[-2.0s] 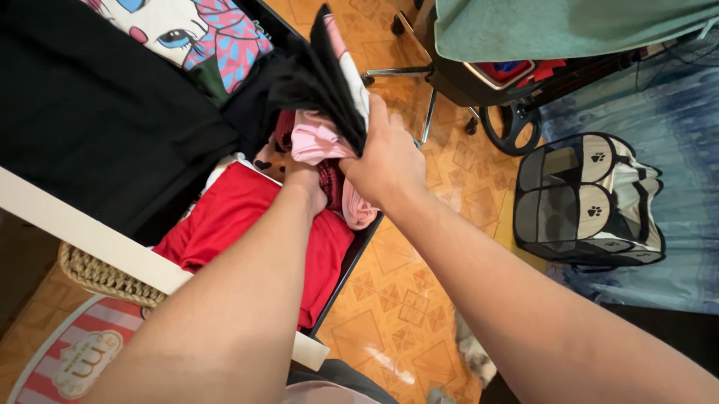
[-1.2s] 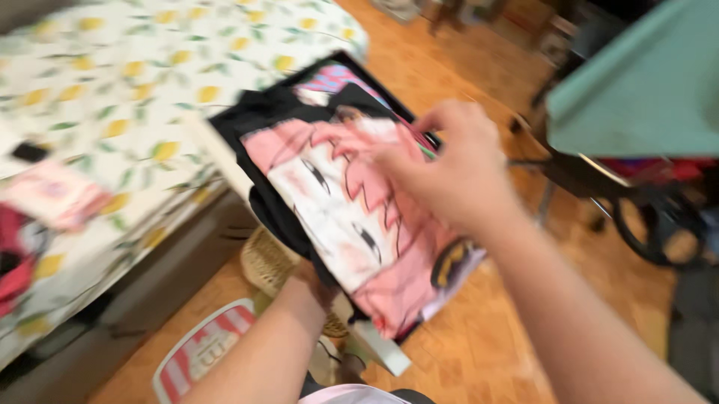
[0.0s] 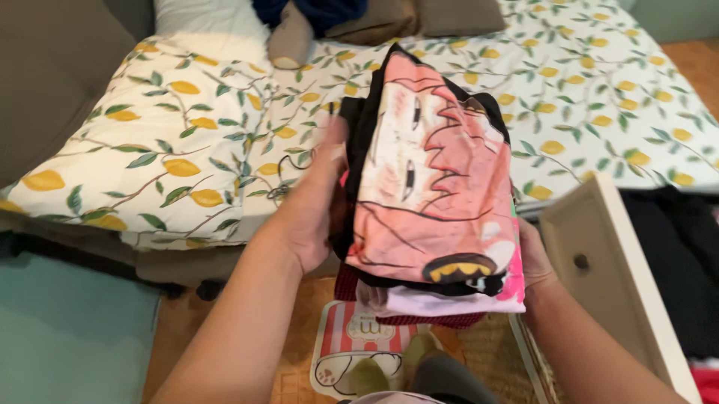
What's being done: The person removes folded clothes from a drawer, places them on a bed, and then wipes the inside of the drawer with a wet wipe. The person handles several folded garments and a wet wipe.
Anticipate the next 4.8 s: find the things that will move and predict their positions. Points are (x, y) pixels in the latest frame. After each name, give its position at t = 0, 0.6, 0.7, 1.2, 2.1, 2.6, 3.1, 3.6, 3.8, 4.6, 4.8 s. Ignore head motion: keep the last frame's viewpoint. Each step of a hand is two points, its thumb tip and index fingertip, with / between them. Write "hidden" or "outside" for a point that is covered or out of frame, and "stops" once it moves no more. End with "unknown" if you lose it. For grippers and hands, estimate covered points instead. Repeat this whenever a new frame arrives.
clothes stack with pink anime-face shirt: (433, 191) (374, 131) (344, 120) (271, 155) (287, 170) (269, 153) stops
left hand: (344, 134)/(380, 164) (340, 88)/(341, 112) (303, 77)/(314, 107) (227, 120)/(237, 130) (286, 158)/(280, 128) (337, 162)/(342, 144) (464, 242)/(471, 234) (621, 358)/(630, 354) (640, 378)/(653, 379) outside outside
right hand: (500, 215)/(465, 211) (421, 131)/(403, 134) (387, 118)/(370, 122) (293, 141)/(280, 143) (322, 175)/(324, 175) (356, 159)/(352, 168) (515, 283)/(513, 281) outside/(642, 397) (638, 393)/(629, 381) outside outside

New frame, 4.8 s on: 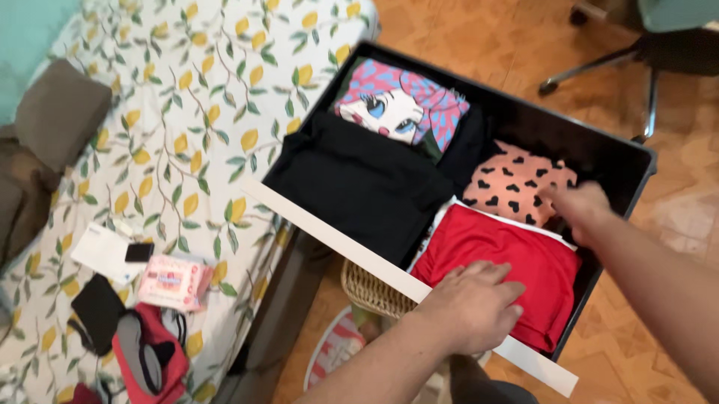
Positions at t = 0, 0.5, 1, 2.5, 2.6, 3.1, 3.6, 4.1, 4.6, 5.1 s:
clothes stack with peach heart-print top: (517, 187) (512, 192) (527, 190) outside outside outside outside (16, 364) outside outside
left hand: (516, 311)/(518, 290) (547, 309)/(494, 328) (542, 308)/(506, 316) outside/(102, 384) outside outside outside outside/(9, 394) outside outside
right hand: (544, 190)/(561, 192) (523, 190)/(533, 186) (529, 191)/(533, 184) outside/(141, 376) outside outside (10, 402)/(51, 390) (4, 359)/(19, 345) outside (17, 348)/(23, 346)

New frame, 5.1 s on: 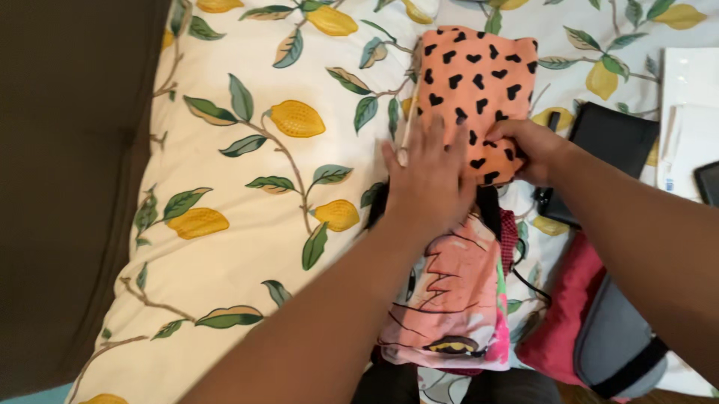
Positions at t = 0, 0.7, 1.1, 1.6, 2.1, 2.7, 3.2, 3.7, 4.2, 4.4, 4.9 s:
clothes stack with peach heart-print top: (472, 103) (427, 150) stops
left hand: (466, 185)/(454, 128) (518, 272)/(507, 219) (621, 353)/(612, 281) outside unknown
right hand: (488, 134)/(483, 132) (508, 280)/(520, 267) outside/(718, 374) outside unknown

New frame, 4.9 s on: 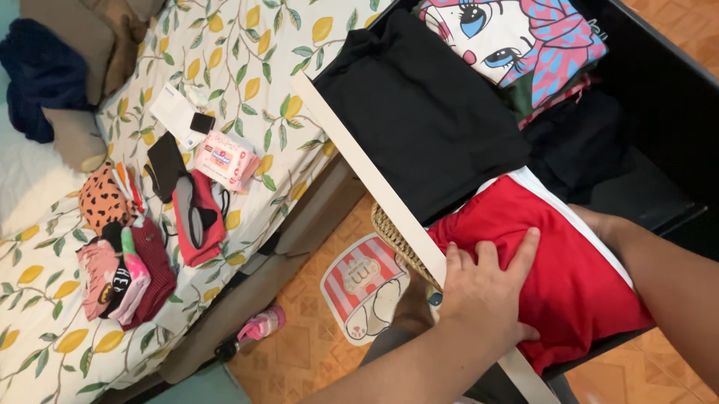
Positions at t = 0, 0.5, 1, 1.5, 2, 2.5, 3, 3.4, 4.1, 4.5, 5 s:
clothes stack with red garment on top: (537, 269) (589, 262) outside outside outside outside outside outside outside outside outside
left hand: (535, 341)/(533, 228) (616, 365)/(591, 209) outside outside outside outside outside outside outside outside outside
right hand: (538, 210)/(527, 225) (611, 174)/(570, 194) outside/(689, 267) outside/(170, 390) outside outside outside outside outside outside outside/(6, 278)

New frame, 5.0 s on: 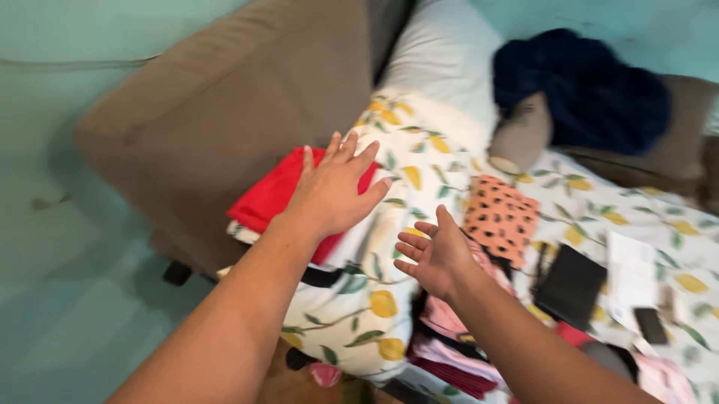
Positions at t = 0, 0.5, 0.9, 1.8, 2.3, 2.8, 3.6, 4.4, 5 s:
left hand: (385, 185)/(372, 143) (594, 290)/(583, 234) outside outside outside outside unknown
right hand: (442, 209)/(416, 225) (711, 333)/(633, 316) outside outside outside outside unknown

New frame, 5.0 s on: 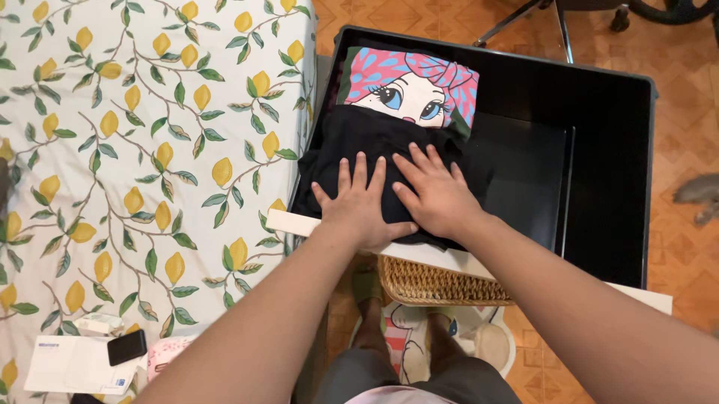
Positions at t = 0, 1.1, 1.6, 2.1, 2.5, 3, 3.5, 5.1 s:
small folded black garment: (388, 174) (380, 177) (380, 177) (389, 179) (390, 182) (394, 187) (458, 139) outside
stack of folded black clothes: (399, 200) (401, 193) (403, 199) (409, 196) (419, 201) (415, 203) (443, 171) outside
left hand: (414, 230)/(378, 156) (412, 181)/(374, 135) (408, 183)/(368, 140) (416, 185)/(383, 143) (430, 175)/(383, 146) (439, 182)/(392, 151) (567, 145)/(499, 90) unknown
right hand: (397, 190)/(400, 153) (438, 197)/(424, 215) (439, 185)/(422, 200) (423, 183)/(407, 198) (447, 182)/(430, 197) (457, 191)/(440, 205) (466, 203)/(444, 217) outside

